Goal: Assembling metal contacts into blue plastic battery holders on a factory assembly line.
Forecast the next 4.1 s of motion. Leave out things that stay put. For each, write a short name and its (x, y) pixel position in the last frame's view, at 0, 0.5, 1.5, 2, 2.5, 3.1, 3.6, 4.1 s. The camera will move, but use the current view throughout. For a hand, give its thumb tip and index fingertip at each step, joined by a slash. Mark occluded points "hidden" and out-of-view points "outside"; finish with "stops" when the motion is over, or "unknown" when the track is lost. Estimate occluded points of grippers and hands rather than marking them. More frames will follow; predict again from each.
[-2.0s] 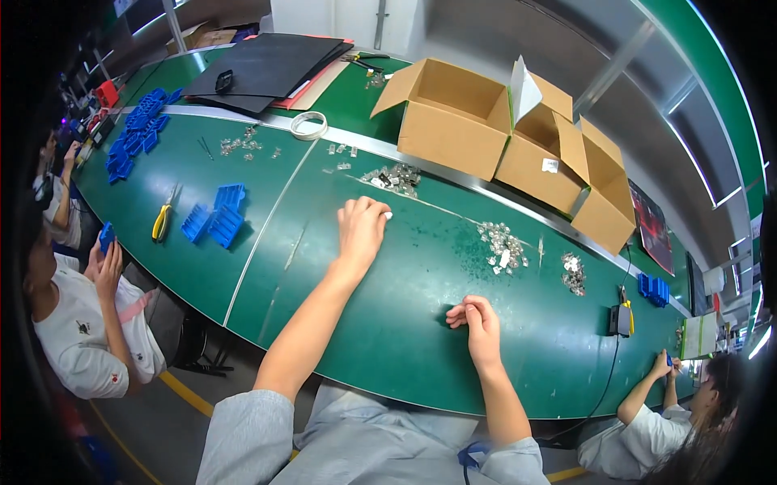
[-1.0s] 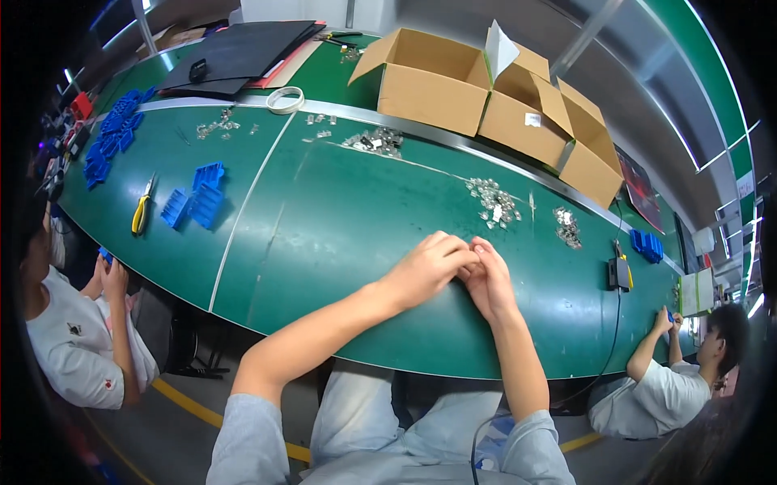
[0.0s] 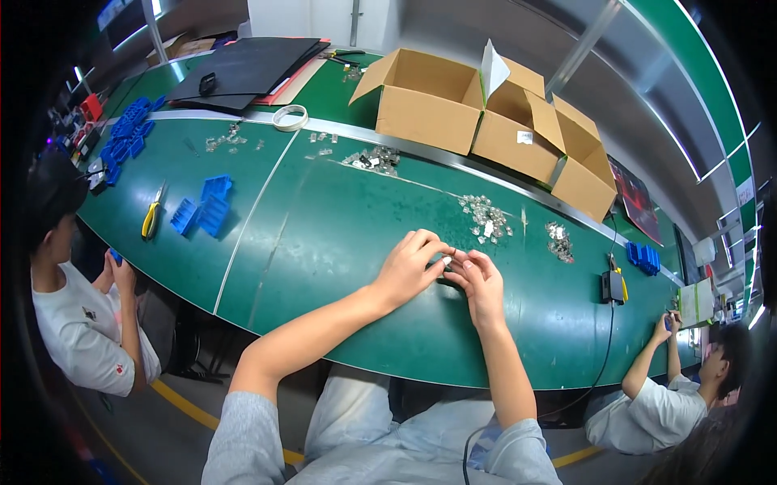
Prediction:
blue plastic battery holder: hidden hidden (571, 319) (571, 319) (571, 319) (573, 318) (587, 341) (609, 354)
small metal contact: (453, 259) (452, 268) (466, 265) (459, 263) (460, 264) (460, 249) (436, 226) (438, 228)
left hand: (444, 262)/(448, 253) (448, 271)/(450, 261) (457, 265)/(463, 271) (447, 258)/(455, 262) (451, 261)/(454, 263) (444, 247)/(448, 251) (423, 228)/(427, 232) (425, 228)/(429, 232)
right hand: (468, 261)/(465, 252) (458, 265)/(456, 265) (476, 260)/(467, 268) (469, 263)/(458, 265) (470, 264)/(460, 267) (580, 308)/(598, 301) (598, 333)/(592, 335) (620, 357)/(611, 337)

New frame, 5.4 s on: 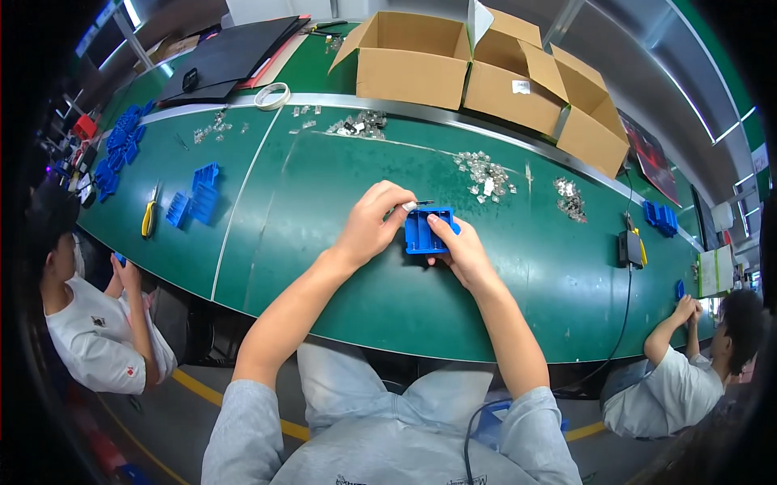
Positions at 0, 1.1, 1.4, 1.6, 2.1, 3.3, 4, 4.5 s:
blue plastic battery holder: (430, 230) (426, 231) (428, 235) (431, 239) (516, 216) (456, 225) (474, 218) (469, 222)
left hand: (408, 205)/(410, 200) (413, 206)/(419, 203) (420, 215)/(421, 218) (422, 221)/(424, 221) (434, 199)/(438, 187) (426, 196)/(430, 194) (452, 209)/(458, 203) (448, 202)/(450, 199)
right hand: (435, 216)/(424, 220) (435, 217)/(425, 217) (434, 217)/(429, 215) (429, 219)/(426, 224) (527, 202)/(513, 207) (477, 207)/(449, 208) (491, 202)/(470, 203) (493, 208)/(475, 203)

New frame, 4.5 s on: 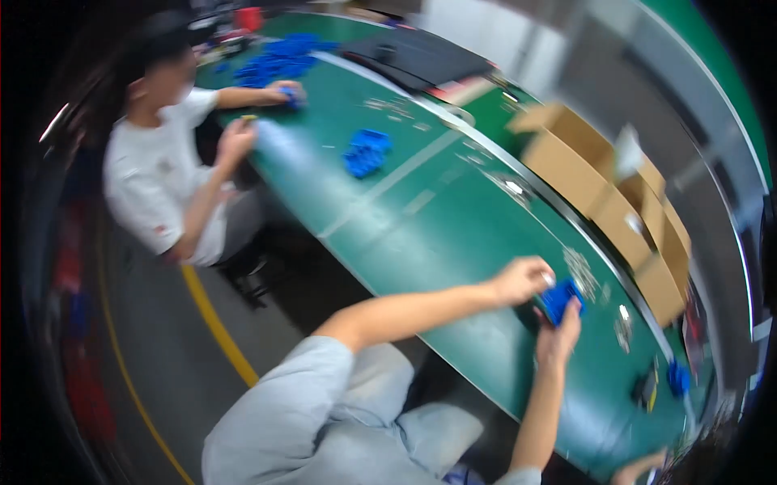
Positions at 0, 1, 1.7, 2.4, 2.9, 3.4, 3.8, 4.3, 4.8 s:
blue plastic battery holder: (561, 301) (541, 302) (546, 305) (595, 306) (581, 297) (581, 299) (582, 299) (585, 304) (578, 297)
left hand: (553, 279)/(553, 277) (542, 278)/(546, 273) (549, 285)/(557, 289) (558, 280)/(567, 276) (626, 322)/(627, 318) (615, 333)/(615, 328) (620, 336)/(623, 332) (618, 337)/(620, 334) (638, 328)/(637, 327)
right hand: (579, 300)/(565, 290) (554, 296)/(540, 290) (536, 307)/(553, 293) (602, 305)/(595, 296) (590, 301)/(579, 291) (589, 301)/(580, 288) (589, 302)/(581, 289) (591, 304)/(583, 289) (586, 300)/(577, 287)

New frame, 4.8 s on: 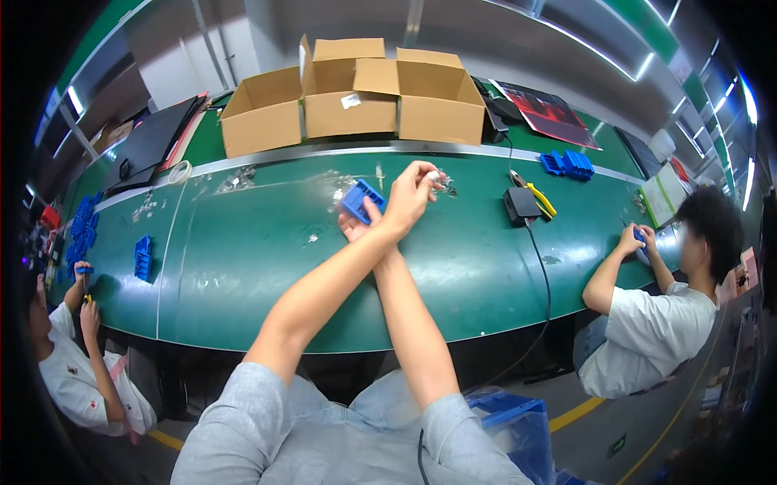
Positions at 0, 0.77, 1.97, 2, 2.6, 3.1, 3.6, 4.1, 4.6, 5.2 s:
blue plastic battery holder: (363, 202) (317, 224) (308, 222) (309, 222) (309, 220) (293, 240) (291, 240) (294, 245) (290, 247) (288, 251)
small metal contact: (439, 181) hidden (311, 216) (311, 216) (309, 218) (304, 221) hidden hidden hidden hidden
left hand: (434, 173)/(435, 173) (304, 217)/(306, 212) (303, 219)/(311, 216) (303, 218)/(312, 216) (302, 221)/(309, 221) (296, 221)/(296, 215) (301, 226)/(303, 219) (307, 231)/(311, 222) (303, 230)/(308, 226) (300, 237)/(303, 230)
right hand: (370, 199)/(356, 196) (334, 212)/(331, 209) (330, 214)/(327, 209) (331, 213)/(327, 209) (329, 209)/(325, 206) (320, 221)/(303, 227) (317, 222)/(300, 228) (326, 226)/(315, 233) (322, 227)/(311, 239) (317, 233)/(312, 242)

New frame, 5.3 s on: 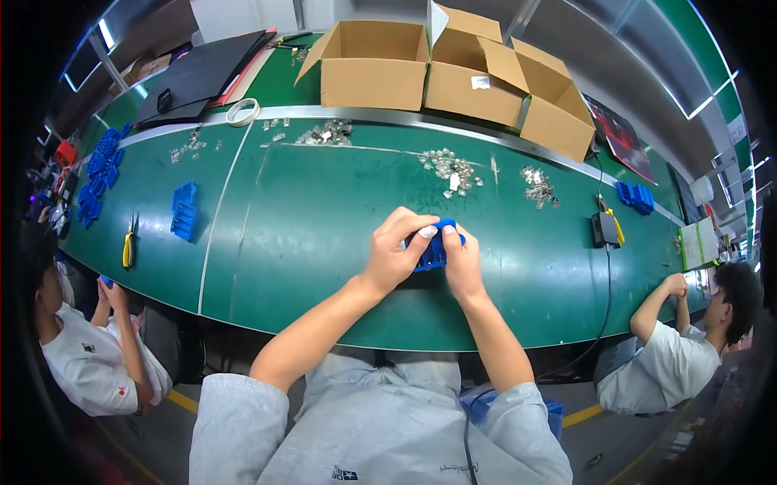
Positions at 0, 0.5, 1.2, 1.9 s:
blue plastic battery holder: (433, 246) (383, 219) (247, 240) (247, 240)
left hand: (433, 229)/(435, 219) (363, 194)/(366, 194) (338, 458)/(369, 453) (183, 436)/(156, 459)
right hand: (448, 225)/(432, 230) (434, 211)/(411, 209) (442, 211)/(412, 217) (528, 211)/(501, 207)

